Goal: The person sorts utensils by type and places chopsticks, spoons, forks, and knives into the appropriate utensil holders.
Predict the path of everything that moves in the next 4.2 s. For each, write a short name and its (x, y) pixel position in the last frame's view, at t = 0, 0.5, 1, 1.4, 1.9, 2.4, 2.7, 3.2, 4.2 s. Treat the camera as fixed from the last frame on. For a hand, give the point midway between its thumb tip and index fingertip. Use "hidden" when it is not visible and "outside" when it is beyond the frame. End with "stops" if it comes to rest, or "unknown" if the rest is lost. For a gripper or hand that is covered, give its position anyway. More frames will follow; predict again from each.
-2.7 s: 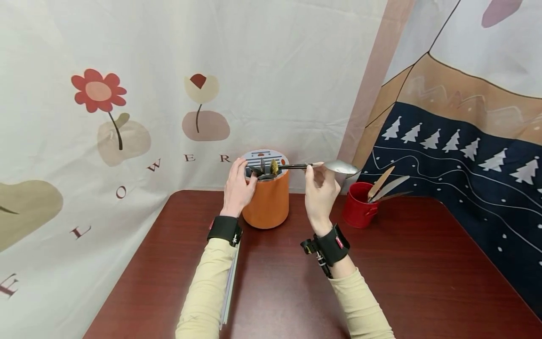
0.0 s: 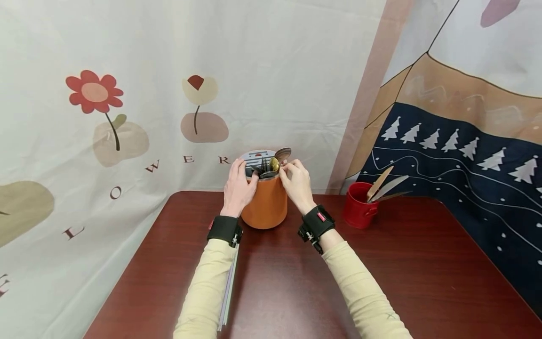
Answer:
pale blue-green chopsticks: hidden hidden (209, 267) (209, 266) (208, 266) (207, 267) (207, 267) (209, 266) (200, 254)
left hand: (251, 166) (236, 173) (213, 234) (206, 264) (201, 267) (203, 266) (203, 266) (205, 268) (198, 259)

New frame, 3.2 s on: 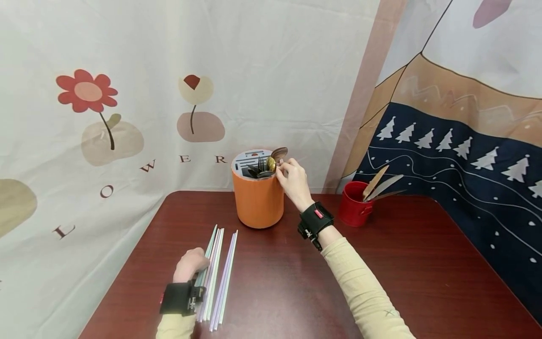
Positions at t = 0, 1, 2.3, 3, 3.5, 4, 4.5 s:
pale blue-green chopsticks: (205, 266) (196, 254) (188, 211) (203, 152) (231, 159) (240, 161) (243, 163)
left hand: (202, 267) (194, 258) (192, 216) (215, 154) (239, 162) (248, 169) (248, 169)

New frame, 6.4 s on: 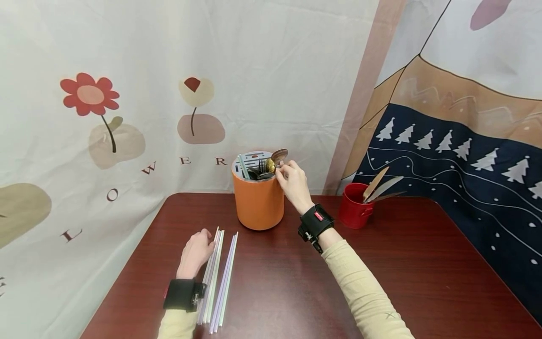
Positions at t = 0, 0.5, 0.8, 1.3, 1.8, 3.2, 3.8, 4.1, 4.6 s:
pale pink and cream chopsticks: (209, 273) (209, 271) (209, 271) (207, 270) (207, 271) (205, 245) (205, 220) (206, 211) (207, 195)
left hand: (211, 242) (210, 256) (210, 257) (205, 262) (207, 264) (199, 247) (205, 218) (206, 207) (207, 195)

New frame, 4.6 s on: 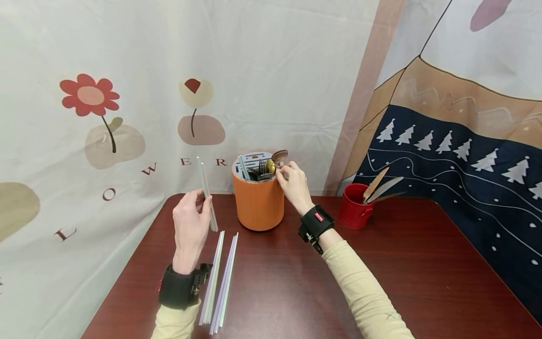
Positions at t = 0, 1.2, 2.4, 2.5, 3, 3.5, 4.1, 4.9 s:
pale pink and cream chopsticks: (207, 195) (221, 170) (236, 167) (238, 165) (249, 164) (255, 166) stops
left hand: (208, 195) (228, 169) (245, 170) (247, 170) (253, 173) (253, 175) (248, 190) (223, 234)

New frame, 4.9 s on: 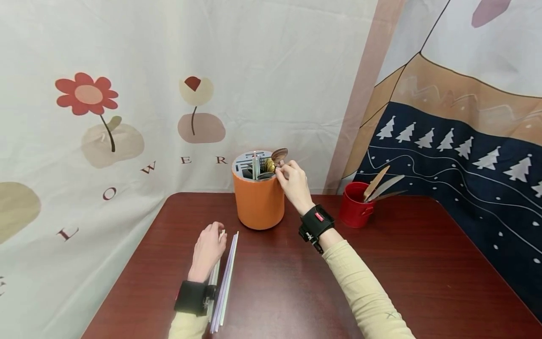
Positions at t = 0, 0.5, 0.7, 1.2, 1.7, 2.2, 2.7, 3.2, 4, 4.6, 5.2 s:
lavender chopsticks: (214, 277) (214, 275) (214, 275) (213, 275) (213, 274) (214, 274) (210, 265) (210, 251) (212, 228) (210, 212) (207, 202)
left hand: (224, 233) (216, 256) (214, 258) (212, 265) (215, 267) (213, 266) (209, 260) (210, 248) (212, 226) (210, 212) (210, 203)

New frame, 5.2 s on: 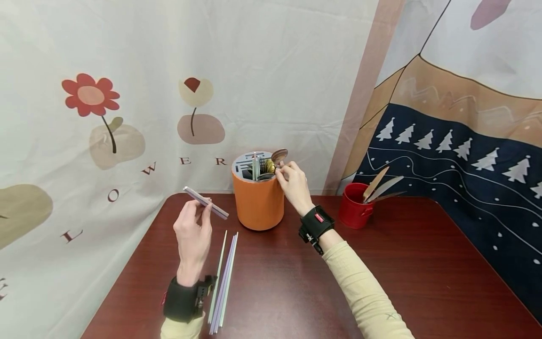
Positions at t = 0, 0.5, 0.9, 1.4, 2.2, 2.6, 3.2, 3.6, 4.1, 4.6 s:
lavender chopsticks: (206, 202) (207, 188) (213, 177) (227, 175) (236, 167) (241, 167) (247, 167) stops
left hand: (209, 203) (212, 187) (218, 174) (232, 174) (243, 171) (248, 174) (252, 177) (252, 179) (251, 182) (244, 193)

